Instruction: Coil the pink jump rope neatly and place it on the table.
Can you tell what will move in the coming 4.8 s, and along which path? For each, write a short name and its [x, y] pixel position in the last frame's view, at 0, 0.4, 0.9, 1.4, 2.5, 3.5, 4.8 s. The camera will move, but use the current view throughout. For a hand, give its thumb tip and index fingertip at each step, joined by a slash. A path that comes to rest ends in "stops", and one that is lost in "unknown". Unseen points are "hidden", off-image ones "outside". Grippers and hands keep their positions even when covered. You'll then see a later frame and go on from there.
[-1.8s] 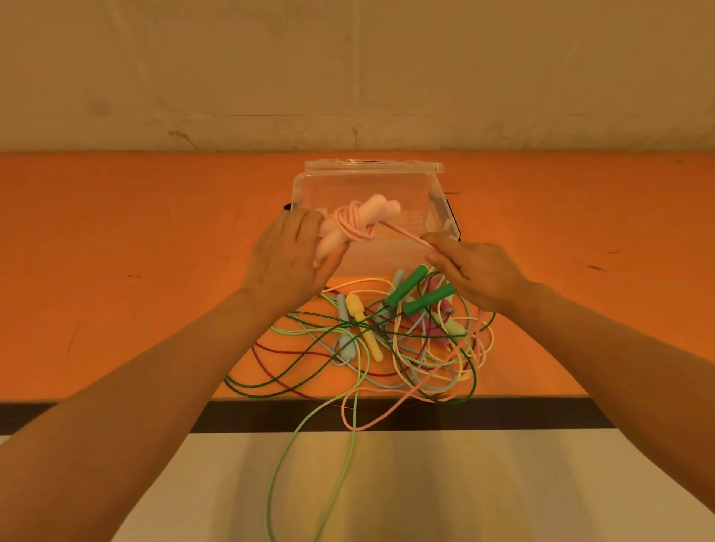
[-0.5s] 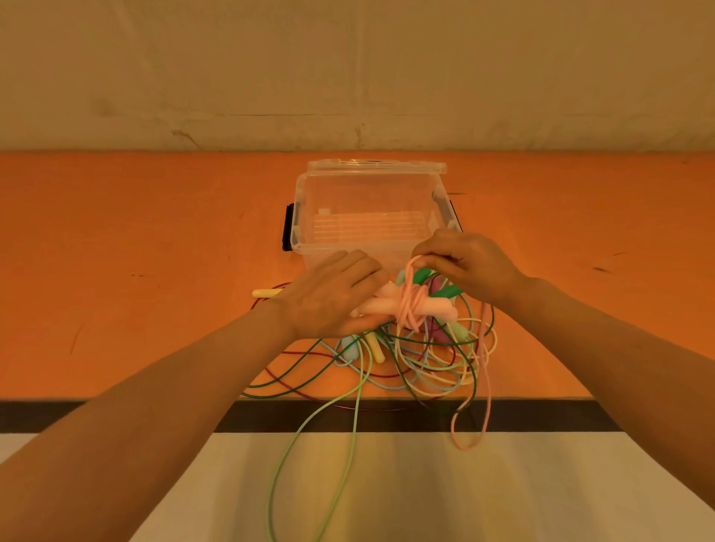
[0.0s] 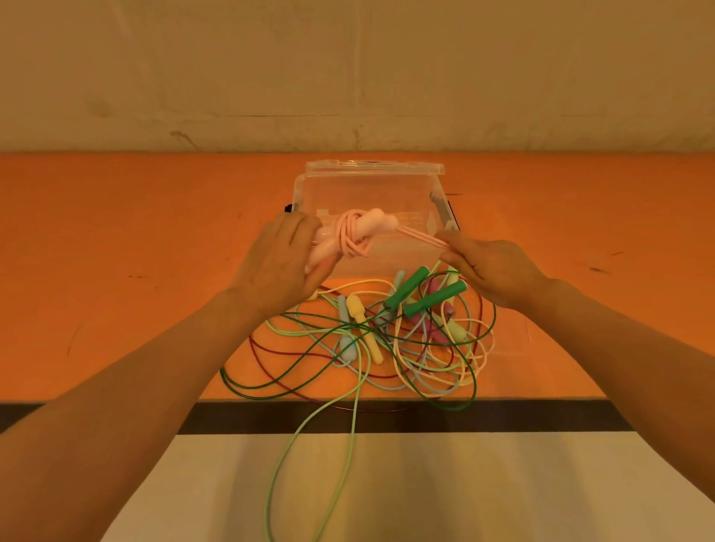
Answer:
pink jump rope: [353, 232] [334, 205] [352, 233] [412, 307] [360, 211] [406, 297] [417, 301]
left hand: [335, 248]/[315, 229] [322, 221]/[297, 222] [339, 243]/[310, 235] [389, 308]/[383, 279] [352, 230]/[330, 226] [373, 305]/[370, 275] [384, 310]/[385, 269]
right hand: [442, 255]/[434, 230] [434, 261]/[420, 241] [396, 276]/[382, 271] [410, 274]/[403, 264] [428, 286]/[398, 261] [398, 271]/[407, 262] [441, 256]/[459, 256]

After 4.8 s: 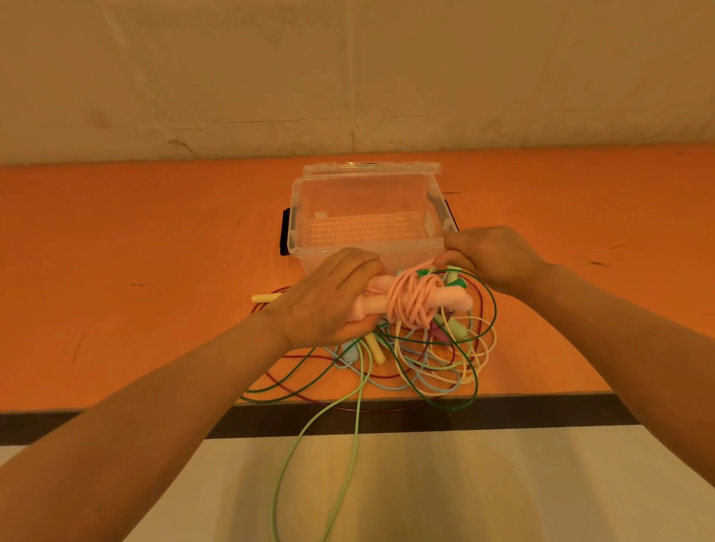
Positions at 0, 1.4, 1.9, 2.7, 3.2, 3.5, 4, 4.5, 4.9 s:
pink jump rope: [413, 300] [370, 235] [387, 266] [402, 286] [405, 272] [405, 277] [410, 277] stops
left hand: [381, 309]/[381, 269] [357, 252]/[341, 257] [368, 292]/[356, 263] [379, 299]/[374, 256] [373, 283]/[361, 231] [359, 258]/[353, 253] [392, 281]/[391, 280] [411, 275]/[404, 277] [405, 264]/[407, 272]
right hand: [436, 254]/[455, 253] [396, 281]/[391, 275] [382, 277]/[403, 268] [385, 295]/[394, 276] [396, 282]/[407, 265] [396, 287]/[405, 273] [393, 286]/[400, 270] [400, 297]/[404, 265] [399, 292]/[407, 262]

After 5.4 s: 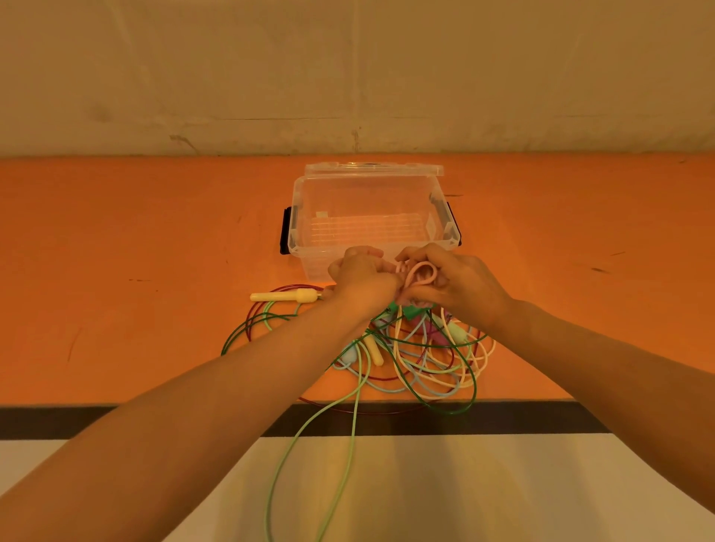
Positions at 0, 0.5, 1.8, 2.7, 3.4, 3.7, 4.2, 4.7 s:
pink jump rope: [413, 277] [423, 278] [413, 282] [401, 279] [399, 282] [397, 287] [397, 287] [403, 283]
left hand: [401, 280]/[401, 278] [415, 269]/[411, 282] [399, 279]/[405, 284] [386, 275]/[380, 267] [387, 274]/[370, 269] [385, 273]/[370, 268] [386, 272]/[376, 271] [397, 280]/[396, 271]
right hand: [397, 299]/[405, 263] [404, 291]/[414, 261] [403, 290]/[400, 256] [393, 295]/[386, 258] [389, 299]/[384, 256] [399, 272]/[386, 259] [394, 270]/[390, 262] [405, 267]/[403, 257]

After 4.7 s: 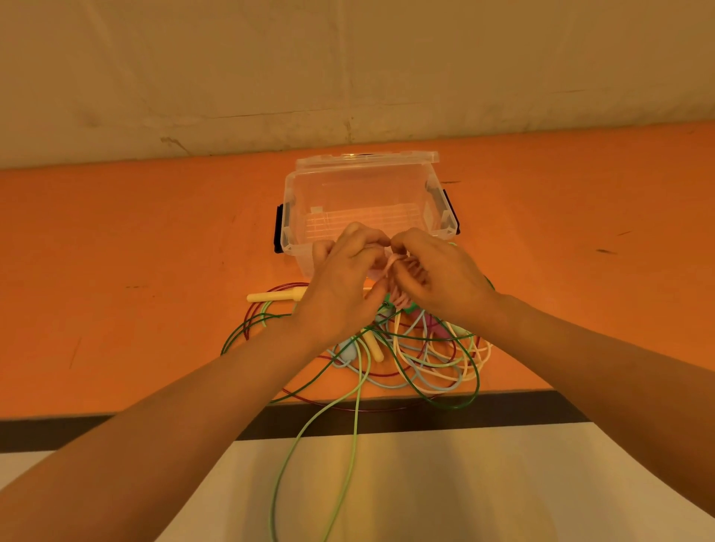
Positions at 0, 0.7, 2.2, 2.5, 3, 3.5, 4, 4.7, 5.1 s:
pink jump rope: [394, 278] [396, 277] [401, 286] [407, 283] [413, 279] [420, 272] [419, 278] [403, 285] [396, 285]
left hand: [387, 275]/[386, 266] [388, 265]/[383, 245] [395, 282]/[393, 272] [388, 271]/[384, 270] [390, 270]/[395, 273] [398, 276]/[389, 275] [389, 268]/[381, 264] [379, 265]/[379, 255] [366, 258]/[363, 249]
right hand: [395, 262]/[394, 251] [399, 264]/[398, 255] [401, 275]/[397, 263] [394, 298]/[389, 257] [390, 301]/[398, 259] [399, 291]/[406, 252] [405, 295]/[407, 261] [382, 303]/[390, 260] [380, 301]/[385, 262]

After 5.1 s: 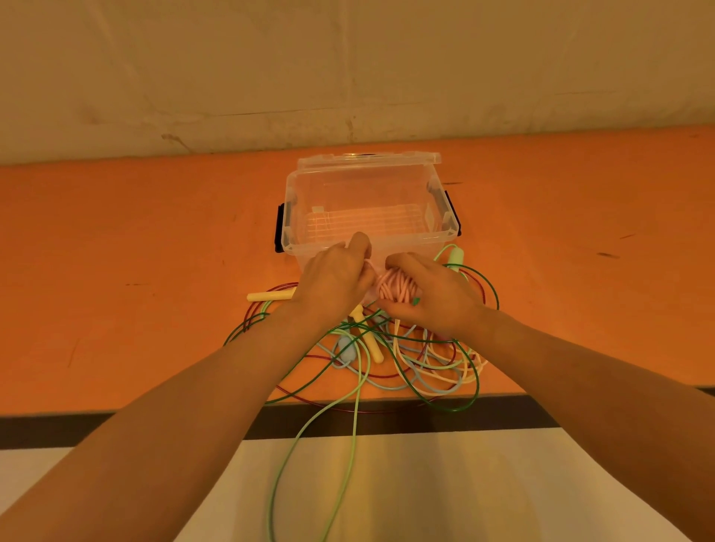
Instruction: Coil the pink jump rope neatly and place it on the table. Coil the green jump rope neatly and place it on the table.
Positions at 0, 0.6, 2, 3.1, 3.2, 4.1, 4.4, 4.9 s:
pink jump rope: [395, 286] [337, 284] [202, 297] [195, 300] stops
dark green jump rope: [413, 302] [413, 302] [413, 302] [413, 302] [413, 302] [413, 302] [413, 302] [373, 308]
left hand: [365, 259]/[362, 250] [315, 258]/[322, 244] [200, 319]/[181, 279] [234, 318]/[227, 284] [246, 315]/[240, 283] [363, 325]/[361, 299] [357, 335]/[358, 311] [371, 328]/[361, 292]
right hand: [379, 302]/[385, 263] [322, 303]/[329, 259] [186, 307]/[195, 280] [250, 318]/[246, 295] [262, 317]/[261, 299] [413, 318]/[382, 286] [410, 310]/[386, 285] [402, 321]/[397, 301]

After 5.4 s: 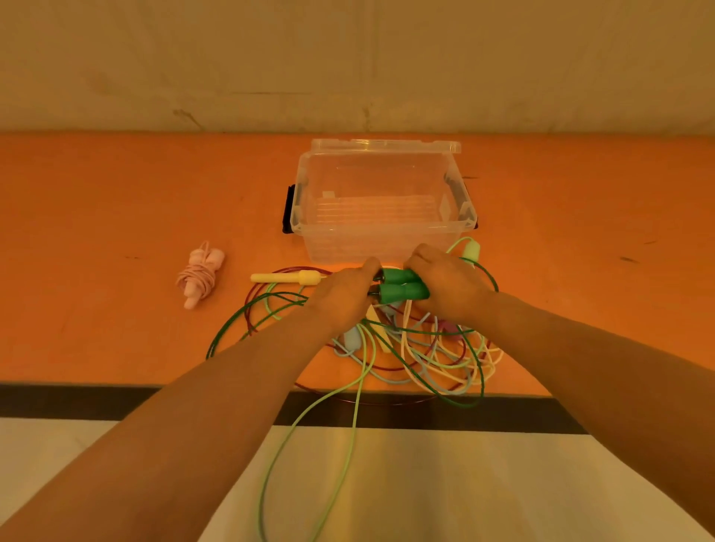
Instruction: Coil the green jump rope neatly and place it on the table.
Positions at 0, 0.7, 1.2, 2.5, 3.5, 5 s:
dark green jump rope: [403, 285] [398, 275] [374, 215] [354, 278] [339, 276] [362, 272]
left hand: [369, 292]/[373, 269] [388, 289]/[377, 263] [373, 239]/[366, 235] [354, 285]/[364, 255] [355, 236]/[349, 223] [344, 258]/[355, 234]
right hand: [413, 292]/[406, 268] [407, 291]/[395, 247] [364, 297]/[376, 246] [350, 276]/[353, 279] [353, 247]/[337, 248] [386, 271]/[372, 244]

